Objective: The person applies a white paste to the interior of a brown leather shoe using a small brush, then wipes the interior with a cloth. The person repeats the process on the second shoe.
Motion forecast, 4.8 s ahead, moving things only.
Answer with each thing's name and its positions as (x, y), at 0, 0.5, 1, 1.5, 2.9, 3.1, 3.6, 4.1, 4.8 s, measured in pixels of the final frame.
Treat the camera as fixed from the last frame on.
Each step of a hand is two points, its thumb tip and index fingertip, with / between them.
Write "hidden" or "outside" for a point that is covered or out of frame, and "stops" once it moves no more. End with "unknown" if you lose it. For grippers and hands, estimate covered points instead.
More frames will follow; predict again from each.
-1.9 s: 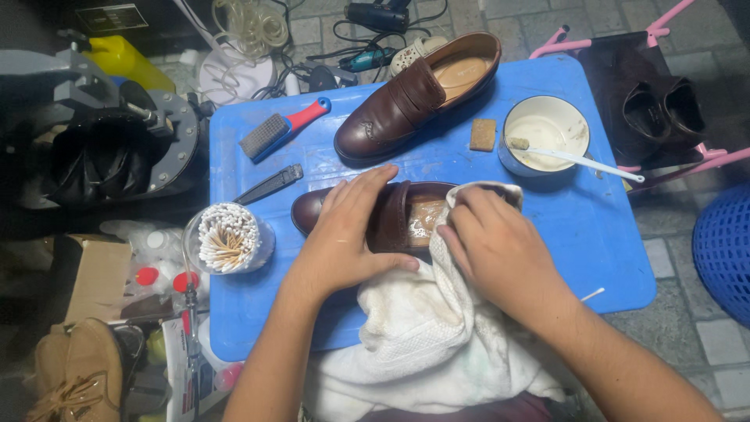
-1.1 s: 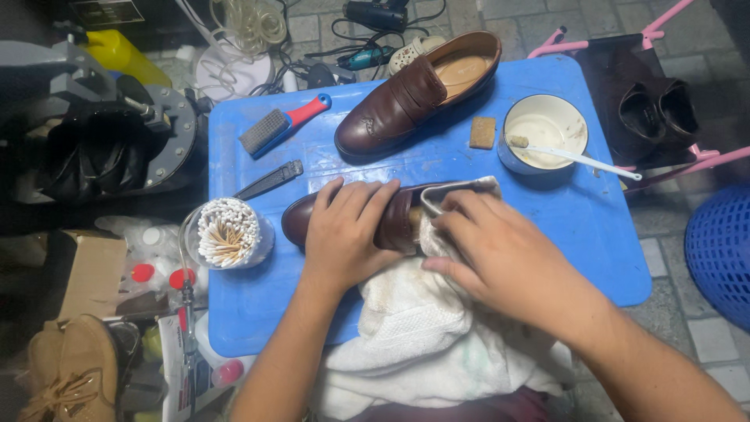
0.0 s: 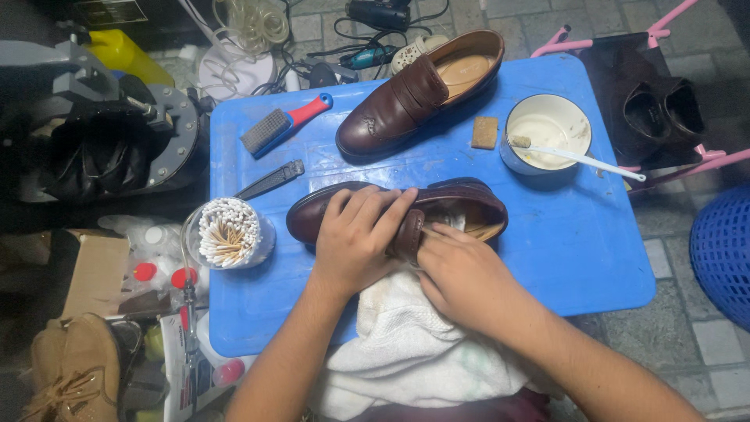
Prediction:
stained white cloth: (422, 341) (420, 334) (421, 336) (437, 331) (441, 327) (440, 324) (436, 339) (433, 339) (419, 346)
left hand: (410, 248)/(412, 187) (413, 255)/(407, 186) (415, 256)/(410, 187) (399, 227)/(405, 183) (400, 276)/(399, 184) (399, 275)/(399, 184) (399, 271)/(405, 186) stops
right hand: (426, 277)/(423, 251) (428, 260)/(449, 202) (441, 262)/(459, 227) (490, 304)/(486, 280) (455, 269)/(462, 209) (461, 261)/(453, 225) (427, 305)/(411, 251) (410, 286)/(409, 253) (405, 289)/(401, 262)

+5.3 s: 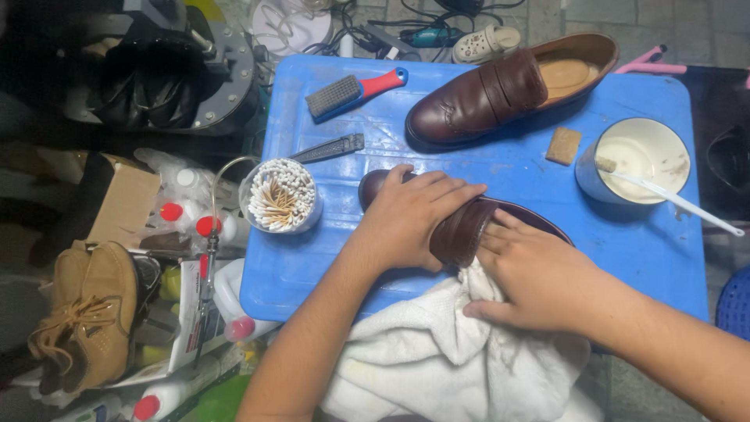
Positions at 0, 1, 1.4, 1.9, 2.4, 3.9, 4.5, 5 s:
brown leather loafer: (463, 227) (469, 232) (465, 227) (468, 229) (468, 228) (472, 233) (458, 208) (471, 232)
stained white cloth: (455, 354) (471, 361) (466, 353) (470, 360) (469, 355) (486, 359) (492, 362) (510, 357)
left hand: (438, 268)/(483, 186) (441, 271)/(489, 190) (439, 269)/(487, 187) (441, 267)/(489, 186) (442, 270)/(487, 186) (445, 271)/(492, 190) (450, 249)/(464, 167) (489, 293)/(477, 186)
right hand: (470, 312)/(473, 246) (464, 306)/(467, 246) (472, 291)/(493, 264) (461, 283)/(473, 241) (500, 289)/(513, 282) (492, 295)/(509, 270) (552, 300)/(564, 285) (556, 273)/(550, 203)

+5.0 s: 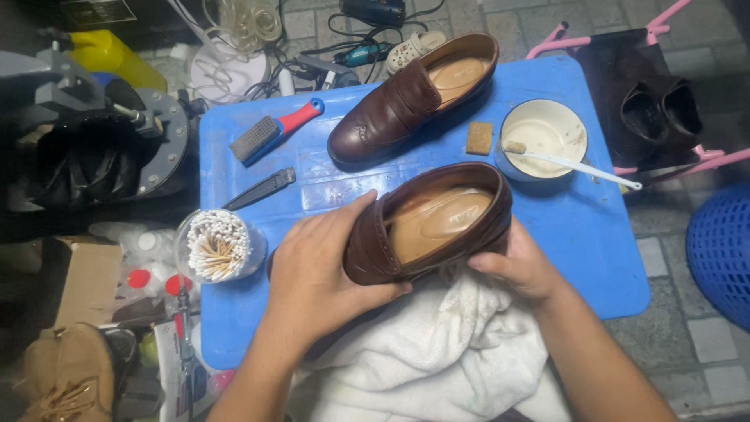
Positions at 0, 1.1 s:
brown leather loafer: (387, 238) (382, 212)
left hand: (404, 293)/(372, 196) (371, 263)/(358, 203)
right hand: (474, 260)/(466, 194) (580, 272)/(616, 226)

